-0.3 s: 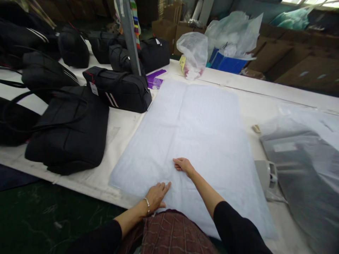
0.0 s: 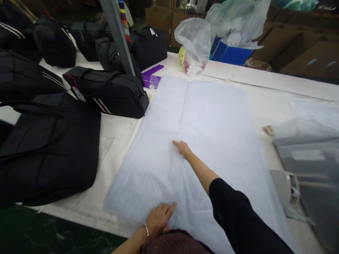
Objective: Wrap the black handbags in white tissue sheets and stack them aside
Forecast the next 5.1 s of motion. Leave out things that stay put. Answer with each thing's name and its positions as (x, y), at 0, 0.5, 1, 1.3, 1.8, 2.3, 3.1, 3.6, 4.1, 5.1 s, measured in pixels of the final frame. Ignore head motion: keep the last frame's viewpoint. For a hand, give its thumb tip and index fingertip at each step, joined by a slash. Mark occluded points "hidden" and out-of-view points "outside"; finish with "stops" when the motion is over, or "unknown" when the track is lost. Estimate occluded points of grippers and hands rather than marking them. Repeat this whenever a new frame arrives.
white tissue sheet: (196, 145) (198, 132) (199, 127) (199, 127) (201, 128) (199, 135) (203, 139) (199, 145) (199, 150) (199, 160)
left hand: (166, 230)/(176, 204) (167, 227)/(177, 208) (167, 220)/(176, 208) (167, 218)/(176, 207) (144, 168)/(144, 162) (145, 155)/(143, 158) (145, 145)/(143, 147) (137, 145)/(134, 145) (167, 156)/(168, 149) (173, 178)/(176, 165)
right hand: (173, 141)/(177, 144) (180, 113)/(183, 118) (180, 117)/(181, 119) (179, 117)/(181, 119) (185, 117)/(188, 117) (193, 125)/(195, 123) (193, 123)/(194, 123) (191, 121)/(192, 123) unknown

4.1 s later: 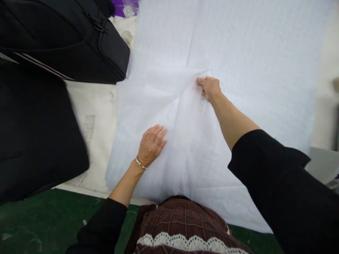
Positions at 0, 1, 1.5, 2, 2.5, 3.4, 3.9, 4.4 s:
white tissue sheet: (209, 127) (208, 141) (204, 153) (200, 162) (200, 169) (199, 173) (199, 165) (203, 167)
left hand: (162, 140)/(164, 130) (173, 159)/(176, 146) (174, 163)/(177, 151) (176, 171)/(180, 159) (175, 191)/(178, 177) (156, 133)/(150, 122) (149, 100)/(148, 101) (137, 97)/(138, 98)

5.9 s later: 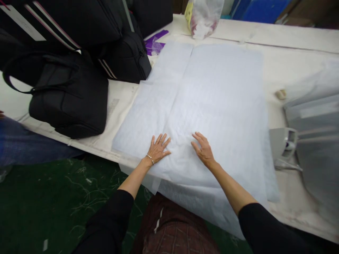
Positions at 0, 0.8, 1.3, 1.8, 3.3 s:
white tissue sheet: (193, 148) (182, 144) (191, 140) (194, 146) (186, 139)
clear tape strip: hidden (289, 163) hidden hidden (170, 131)
left hand: (169, 152)/(170, 139) (170, 136)/(170, 131) (167, 139)/(170, 131) (169, 140)/(172, 132) (169, 141)/(169, 130)
right hand: (195, 143)/(194, 136) (294, 156)/(291, 159) unknown

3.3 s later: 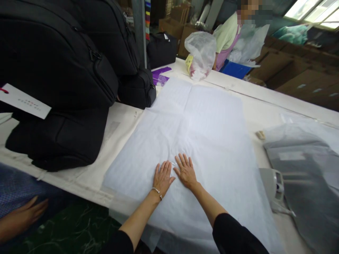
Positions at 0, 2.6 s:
white tissue sheet: (191, 176) (196, 140)
left hand: (172, 177)/(172, 164) (169, 99)/(167, 101)
right hand: (176, 168)/(175, 158) (167, 141)/(164, 139)

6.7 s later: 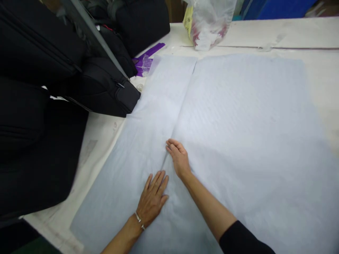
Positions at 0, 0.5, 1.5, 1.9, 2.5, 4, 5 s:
white tissue sheet: (201, 187) (203, 195) (194, 165) (195, 162) (195, 161) (199, 176) (199, 176)
left hand: (163, 190)/(168, 177) (162, 196)/(161, 179) (172, 129)/(169, 118) (161, 112)/(155, 105) (188, 142)/(187, 128) (193, 139)/(188, 126) (193, 139)/(188, 126)
right hand: (172, 145)/(170, 141) (178, 180)/(173, 166) (178, 122)/(179, 112) (180, 113)/(183, 104) (182, 103)/(188, 96) outside unknown

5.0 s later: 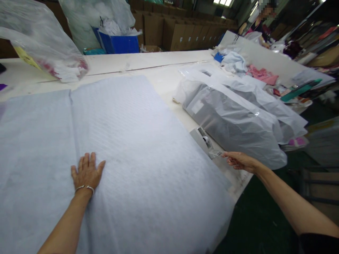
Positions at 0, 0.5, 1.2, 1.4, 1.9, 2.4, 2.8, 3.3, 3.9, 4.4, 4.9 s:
white tissue sheet: (124, 180) (124, 180) (124, 180) (124, 180) (124, 180) (124, 180) (124, 180) (124, 180) (124, 180) (130, 201) (139, 205)
clear tape strip: hidden (219, 154) (220, 159) (222, 166) (110, 141) (18, 122) (65, 121) (68, 121) (68, 121) hidden hidden
left hand: (102, 161)/(93, 154) (102, 161)/(93, 154) (102, 161)/(93, 154) (102, 161)/(93, 154) (104, 164)/(94, 156) (104, 164)/(93, 155) (104, 164)/(93, 155) (104, 165)/(93, 155) (105, 165)/(93, 156) (98, 160)/(94, 154) outside/(102, 251)

